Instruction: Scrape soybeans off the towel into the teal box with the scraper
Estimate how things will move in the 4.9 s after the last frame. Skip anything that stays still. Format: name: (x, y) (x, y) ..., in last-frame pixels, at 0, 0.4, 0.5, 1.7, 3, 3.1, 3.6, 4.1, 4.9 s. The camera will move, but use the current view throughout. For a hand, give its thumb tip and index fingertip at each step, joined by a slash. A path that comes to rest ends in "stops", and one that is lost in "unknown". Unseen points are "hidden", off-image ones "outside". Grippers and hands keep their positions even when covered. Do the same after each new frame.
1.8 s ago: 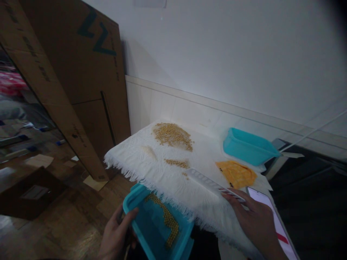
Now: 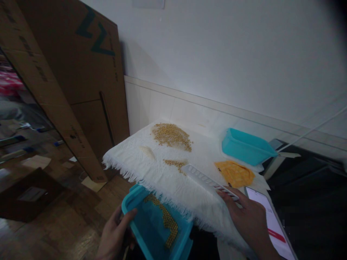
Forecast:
white slotted plastic scraper: (210, 184) (209, 186) (209, 186) (204, 193) (203, 179) (203, 179) (201, 183) (201, 188) (195, 188)
right hand: (223, 191)/(216, 191) (220, 191)/(213, 191) (220, 191)/(214, 192) (216, 197)/(209, 197) (213, 182)/(208, 184) (213, 182)/(206, 184) (212, 187)/(207, 189) (211, 194)/(205, 193) (207, 197)/(200, 194)

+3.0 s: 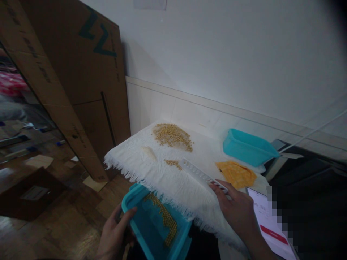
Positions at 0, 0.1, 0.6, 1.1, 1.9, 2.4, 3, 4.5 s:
white slotted plastic scraper: (204, 180) (204, 180) (202, 183) (202, 188) (196, 188) (192, 175) (190, 178) (181, 191)
teal plastic box with clip lid: (157, 225) (157, 225) (157, 225) (157, 224) (155, 223) (155, 222) (154, 222) (148, 218)
left hand: (140, 202)/(137, 202) (140, 202)/(137, 202) (139, 203)/(136, 203) (139, 203)/(136, 202) (137, 202)/(135, 204) (137, 202)/(134, 201) (137, 202)/(135, 203) (132, 198)/(129, 203)
right hand: (215, 183)/(209, 184) (214, 183)/(207, 184) (214, 188)/(208, 189) (212, 194)/(207, 194) (208, 197)/(201, 194) (200, 179)/(197, 178) (201, 180)/(196, 182) (191, 194)/(186, 196)

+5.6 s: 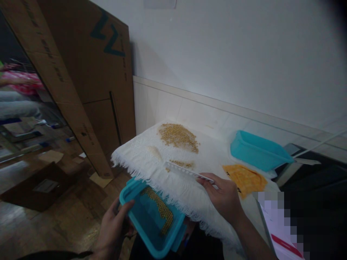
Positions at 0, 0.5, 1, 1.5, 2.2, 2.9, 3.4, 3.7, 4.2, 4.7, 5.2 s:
white slotted plastic scraper: (190, 175) (188, 195) (192, 163) (187, 160) (186, 164) (187, 175) (180, 175) (180, 174) (179, 183) (198, 183) (205, 172)
small batch of soybeans: (181, 165) (181, 165) (175, 164) (173, 162) (170, 163) (181, 165) (182, 165) (182, 165) (182, 165) (182, 165) (186, 165)
right hand: (201, 176)/(195, 178) (200, 192)/(193, 195) (200, 168)/(198, 170) (194, 163)/(193, 167) (193, 167)/(192, 169) (196, 177)/(192, 179) (191, 178)/(185, 180) (190, 176)/(185, 178) (189, 183)/(183, 186) (208, 191)/(204, 188) (212, 178)/(209, 178)

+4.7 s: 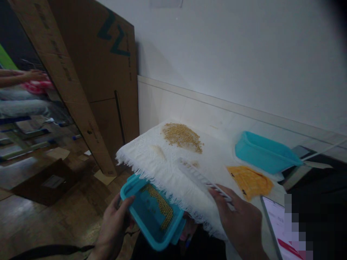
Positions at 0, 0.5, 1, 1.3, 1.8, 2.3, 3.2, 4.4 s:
white slotted plastic scraper: (203, 183) (210, 173) (197, 165) (194, 166) (191, 163) (197, 170) (212, 182) (210, 192)
teal plastic box with clip lid: (153, 212) (157, 215) (159, 216) (158, 215) (158, 215) (159, 217) stops
small batch of soybeans: (192, 164) (192, 164) (189, 166) (187, 167) (186, 168) (182, 172) (183, 173) (182, 176)
left hand: (136, 193)/(133, 194) (143, 195)/(138, 199) (144, 196)/(140, 201) (142, 196)/(140, 200) (141, 195)/(139, 198) (143, 195)/(139, 196) (144, 198)/(142, 202) (144, 198)/(141, 199)
right hand: (214, 192)/(209, 189) (218, 179)/(214, 178) (207, 170)/(202, 171) (203, 171)/(198, 172) (200, 168)/(195, 168) (208, 175)/(202, 176) (225, 187)/(215, 189) (226, 203)/(214, 202)

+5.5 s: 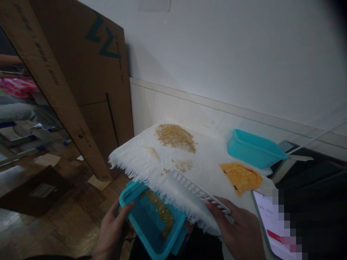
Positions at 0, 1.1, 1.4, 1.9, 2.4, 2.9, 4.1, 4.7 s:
white slotted plastic scraper: (196, 195) (192, 188) (188, 189) (189, 176) (183, 173) (180, 173) (179, 176) (173, 190)
teal plastic box with clip lid: (153, 220) (151, 218) (150, 217) (150, 217) (150, 216) (149, 216) (150, 217) (148, 215)
small batch of soybeans: (167, 172) (165, 176) (163, 180) (166, 171) (164, 171) (164, 172) (163, 172) (157, 179)
left hand: (137, 199)/(134, 200) (134, 198)/(132, 199) (133, 197)/(131, 198) (133, 197)/(130, 198) (132, 198)/(131, 198) (132, 197)/(130, 199) (132, 197)/(130, 198) (130, 196)/(128, 197)
right hand: (210, 203)/(203, 201) (202, 190)/(196, 193) (198, 194)/(193, 197) (198, 180)/(195, 182) (190, 177)/(188, 180) (188, 175)/(185, 179) (186, 176)/(185, 185) (183, 192)/(175, 194)

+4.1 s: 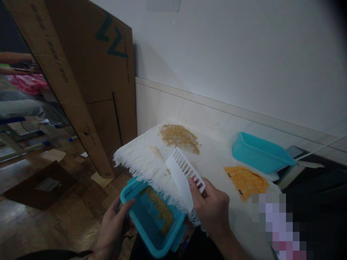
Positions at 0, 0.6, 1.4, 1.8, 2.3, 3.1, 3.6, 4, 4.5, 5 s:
white slotted plastic scraper: (185, 178) (179, 191) (206, 181) (203, 182) (196, 182) (190, 186) (195, 202) (214, 177) (211, 177) (208, 180)
small batch of soybeans: (168, 172) (162, 179) (180, 168) (179, 171) (174, 174) (169, 177) (186, 166) (186, 166) (187, 167) (185, 171)
left hand: (137, 196)/(134, 197) (134, 195)/(132, 195) (138, 196)/(135, 196) (139, 197)/(136, 197) (137, 196)/(135, 198) (137, 197)/(135, 195) (137, 196)/(135, 197) (142, 199)/(138, 204) stops
right hand: (193, 178)/(190, 187) (190, 194)/(180, 196) (216, 188)/(211, 186) (215, 189)/(208, 189) (206, 187)/(199, 189) (201, 190)/(193, 192) (207, 205)/(199, 200) (226, 183)/(220, 184) (220, 181)/(215, 182) (219, 184)/(213, 186)

